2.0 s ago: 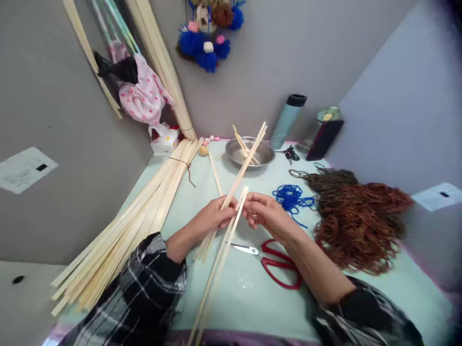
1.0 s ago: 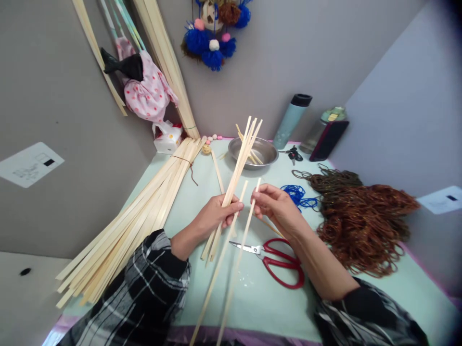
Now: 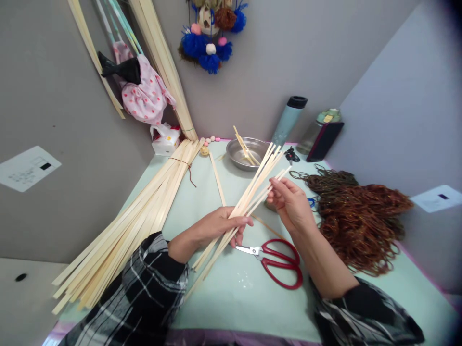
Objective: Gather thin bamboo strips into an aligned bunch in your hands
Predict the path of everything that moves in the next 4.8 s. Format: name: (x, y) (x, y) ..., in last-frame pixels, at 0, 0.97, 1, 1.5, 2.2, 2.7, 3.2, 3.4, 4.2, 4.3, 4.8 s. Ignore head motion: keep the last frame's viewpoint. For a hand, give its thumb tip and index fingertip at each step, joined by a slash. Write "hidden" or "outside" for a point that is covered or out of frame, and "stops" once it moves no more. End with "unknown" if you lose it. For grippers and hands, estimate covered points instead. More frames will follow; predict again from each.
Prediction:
bunch of thin bamboo strips: (239, 209) (180, 158) (183, 164) (199, 149) (218, 159) (227, 152) (245, 136) (246, 137) (270, 164) (271, 163) (266, 161)
wide flat bamboo strip: (219, 186) (229, 190) (230, 190) (233, 184) (247, 140) (250, 135) (255, 127) (255, 126) (240, 160) (240, 160) (271, 172)
left hand: (253, 219)/(252, 228) (218, 176)/(218, 193) (218, 176)/(216, 193) (230, 186)/(227, 204) (242, 204)/(235, 207) (240, 206)/(236, 207) (238, 210)/(233, 210) (237, 210)/(233, 211) (240, 215)/(234, 213) (239, 214)/(233, 212) (245, 211)/(242, 210)
right hand: (271, 180)/(270, 183) (243, 214)/(243, 215) (242, 213)/(244, 214) (244, 204)/(245, 208) (240, 203)/(243, 206) (239, 207)/(240, 210) (239, 209)/(239, 215) (240, 209)/(239, 215) (240, 216)/(243, 218) (240, 217)/(245, 219) (244, 202)/(243, 205)

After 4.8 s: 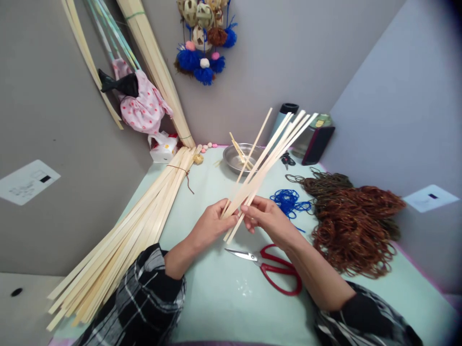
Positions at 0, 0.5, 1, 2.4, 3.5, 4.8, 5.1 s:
bunch of thin bamboo strips: (260, 167) (248, 171) (259, 171) (244, 187) (240, 184) (236, 182) (235, 203)
wide flat bamboo strip: (261, 180) (267, 182) (240, 205) (234, 230) (225, 260) (219, 255) (219, 253)
left hand: (241, 217)/(238, 216) (236, 217)/(231, 220) (242, 216)/(238, 219) (239, 218)/(237, 218) (239, 211)/(233, 214) (237, 207)/(233, 214) (243, 212)/(248, 219)

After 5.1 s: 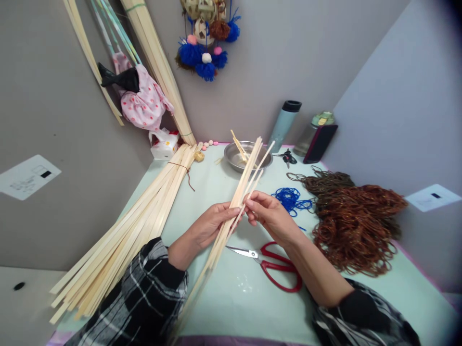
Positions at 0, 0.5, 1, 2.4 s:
bunch of thin bamboo strips: (237, 200) (231, 204) (243, 195) (207, 156)
left hand: (245, 209)/(250, 216) (244, 211)/(245, 213) (244, 207)/(246, 213) (224, 183)/(220, 195)
right hand: (245, 200)/(245, 205) (245, 199)/(241, 202) (260, 187)/(254, 190) (271, 184)/(260, 193)

